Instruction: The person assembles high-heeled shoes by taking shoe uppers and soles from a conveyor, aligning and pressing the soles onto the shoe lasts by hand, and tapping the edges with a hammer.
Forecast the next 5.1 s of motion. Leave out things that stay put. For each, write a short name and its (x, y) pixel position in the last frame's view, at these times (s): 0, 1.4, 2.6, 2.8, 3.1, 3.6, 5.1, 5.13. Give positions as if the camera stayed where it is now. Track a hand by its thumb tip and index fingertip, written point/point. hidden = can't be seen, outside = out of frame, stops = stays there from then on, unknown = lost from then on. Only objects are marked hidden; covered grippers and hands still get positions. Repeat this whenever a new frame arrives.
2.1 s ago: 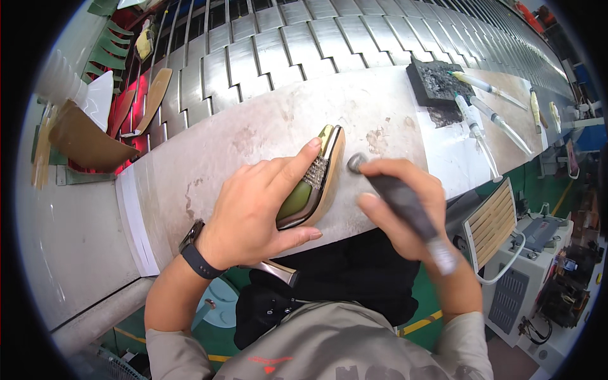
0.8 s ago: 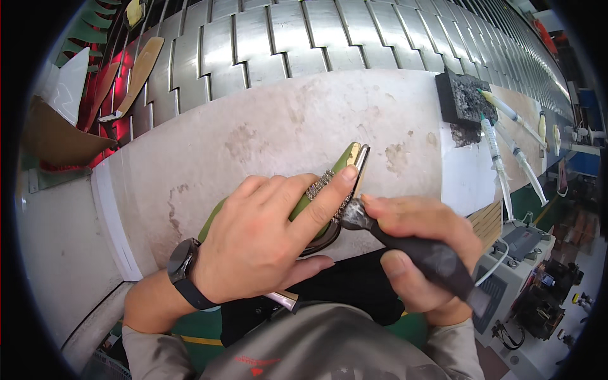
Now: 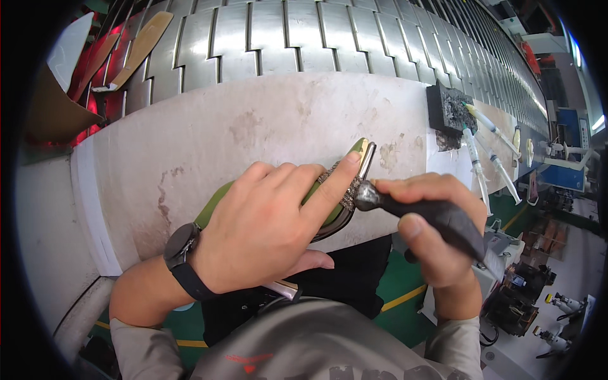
dark cobbler's hammer: (437, 218) (301, 319) (408, 292) (418, 267) (437, 194) (428, 208) (380, 314) (379, 314)
metallic high-heeled shoe on green last: (309, 209) (290, 219) (293, 214) (303, 212) (300, 211) (321, 323) (211, 237) (210, 234)
left hand: (313, 264)/(353, 156) (275, 198)/(305, 159) (320, 236)/(312, 157) (320, 233)/(316, 159) (313, 234)/(316, 152) (365, 315)/(468, 229) (281, 280)/(243, 287) (281, 280)/(243, 288)
right hand: (397, 217)/(399, 188) (270, 295)/(279, 277) (353, 280)/(369, 250) (366, 252)/(378, 222) (390, 174)/(389, 156) (407, 191)/(398, 174) (335, 320)/(332, 293) (335, 319)/(332, 290)

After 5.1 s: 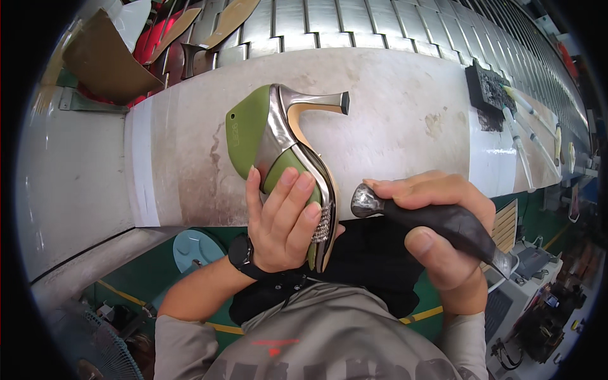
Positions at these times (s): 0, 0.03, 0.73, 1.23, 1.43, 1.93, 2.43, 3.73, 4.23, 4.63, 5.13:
dark cobbler's hammer: (442, 223) (442, 220) (431, 218) (421, 274) (414, 287) (387, 305) (423, 212) (365, 114) (354, 101) (368, 118) (412, 222)
metallic high-heeled shoe on green last: (285, 161) (284, 159) (290, 157) (284, 158) (280, 160) (280, 159) (275, 156) (268, 164) (255, 158) (257, 168) (273, 169)
left hand: (340, 224)/(312, 197) (340, 224)/(312, 199) (325, 225)/(331, 211) (324, 224)/(330, 208) (323, 220)/(327, 203) (338, 233)/(312, 198) (313, 217)/(309, 199) (308, 239)/(318, 216) (293, 207)/(259, 103) (283, 206)/(250, 99) (294, 184)/(307, 159)
right hand: (398, 233)/(399, 196) (399, 229)/(400, 189) (403, 208)/(389, 179) (365, 259)/(364, 230) (357, 267)/(357, 242) (342, 309)/(340, 283) (368, 207)/(367, 178) (329, 45)/(328, 50) (312, 18)/(311, 52) (331, 54)/(328, 85) (485, 224)/(449, 189)

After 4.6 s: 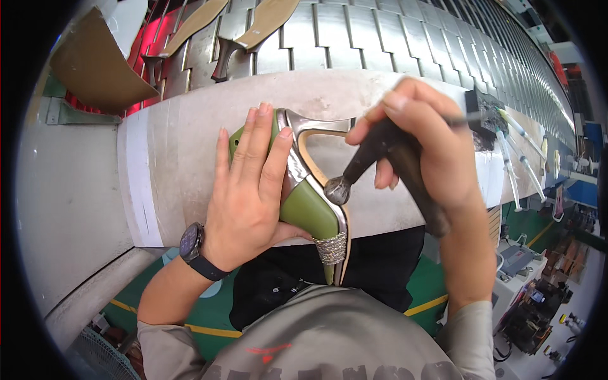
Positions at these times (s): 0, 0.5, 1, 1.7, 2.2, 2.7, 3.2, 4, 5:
dark cobbler's hammer: (391, 144) (431, 240) (404, 283) (407, 285) (405, 262) (403, 279) (428, 138) stops
metallic high-heeled shoe on green last: (299, 195) (304, 188) (295, 183) (292, 182) (286, 186) (282, 189) (292, 90) (405, 8) (405, 8)
tan sole with heel: (264, 25) (264, 25) (264, 25) (264, 25) (264, 25) (264, 25) (264, 25) (259, 20) (334, 13)
left hand: (309, 225)/(292, 122) (324, 205)/(342, 184) (314, 199)/(330, 184) (310, 197)/(325, 181) (305, 201)/(320, 184) (304, 205)/(321, 183) (153, 15)/(342, 18) (222, 47)/(222, 21) outside
right hand: (388, 95)/(377, 121) (497, 245)/(473, 220) (391, 287)/(382, 267) (402, 306)/(397, 287) (387, 262)/(375, 249) (364, 276)/(361, 265) (342, 203)/(384, 135) (363, 50)/outside (309, 78)/(317, 57)

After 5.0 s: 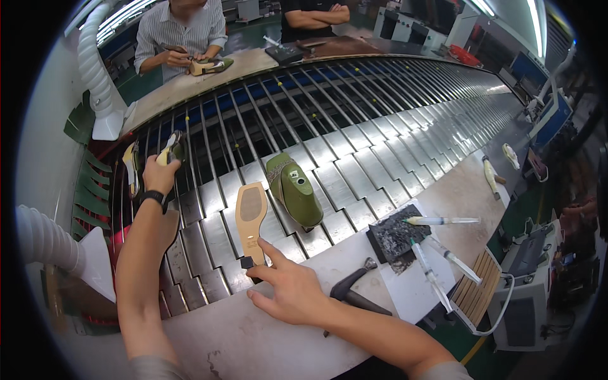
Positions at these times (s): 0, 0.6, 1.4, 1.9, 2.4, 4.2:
metallic shoe upper on green last: (172, 149) (202, 346) (237, 379) (241, 376) outside outside
tan sole with heel: (251, 220) (279, 290) (272, 300) (315, 355) (333, 375) outside
left hand: (176, 159)/(156, 152) (214, 370)/(184, 357) outside outside outside outside
right hand: (252, 289)/(253, 267) (286, 347)/(303, 345) (270, 331)/(288, 339) outside/(348, 379) outside outside

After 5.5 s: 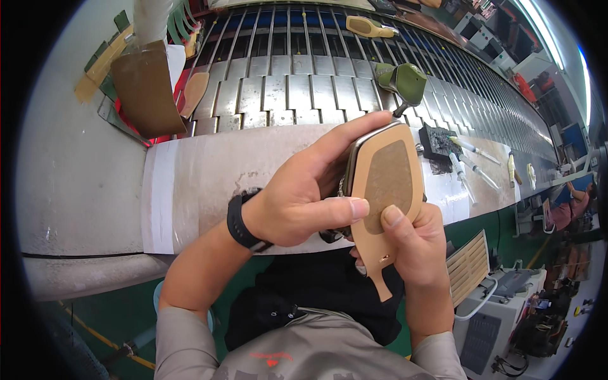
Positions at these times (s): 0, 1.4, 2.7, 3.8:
metallic shoe upper on green last: (348, 185) (303, 178) (303, 174) (282, 204)
tan sole with heel: (385, 199) (296, 222) (305, 216) (302, 231)
left hand: (369, 198)/(380, 113) (269, 223)/(263, 199) (290, 217)/(287, 208) (283, 149)/(308, 158)
right hand: (388, 203)/(359, 216) (310, 229)/(320, 217) (315, 219)/(315, 200) (310, 216)/(310, 188)

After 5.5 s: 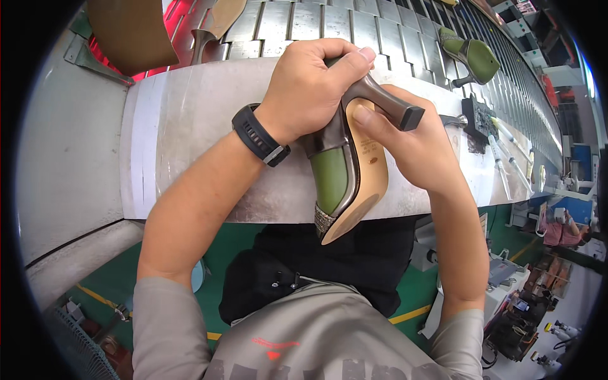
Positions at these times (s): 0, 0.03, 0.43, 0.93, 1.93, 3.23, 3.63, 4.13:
metallic shoe upper on green last: (333, 152) (332, 152) (334, 156) (331, 154) (331, 133) (347, 152) (349, 160) (351, 158)
tan sole with heel: (369, 166) (368, 166) (374, 165) (364, 163) (354, 113) (360, 184) (363, 185) (365, 185)
left hand: (365, 53)/(366, 67) (365, 54)/(367, 68) (374, 57)/(372, 67) (367, 55)/(364, 66) (290, 99)/(282, 68) (337, 222)/(347, 167) (333, 190)/(334, 169) (333, 188)/(333, 169)
right hand: (353, 111)/(361, 96) (350, 111)/(358, 98) (346, 114)/(351, 101) (345, 120)/(346, 106) (353, 122)/(370, 98) (360, 188)/(374, 127) (356, 191)/(372, 134) (360, 189)/(367, 141)

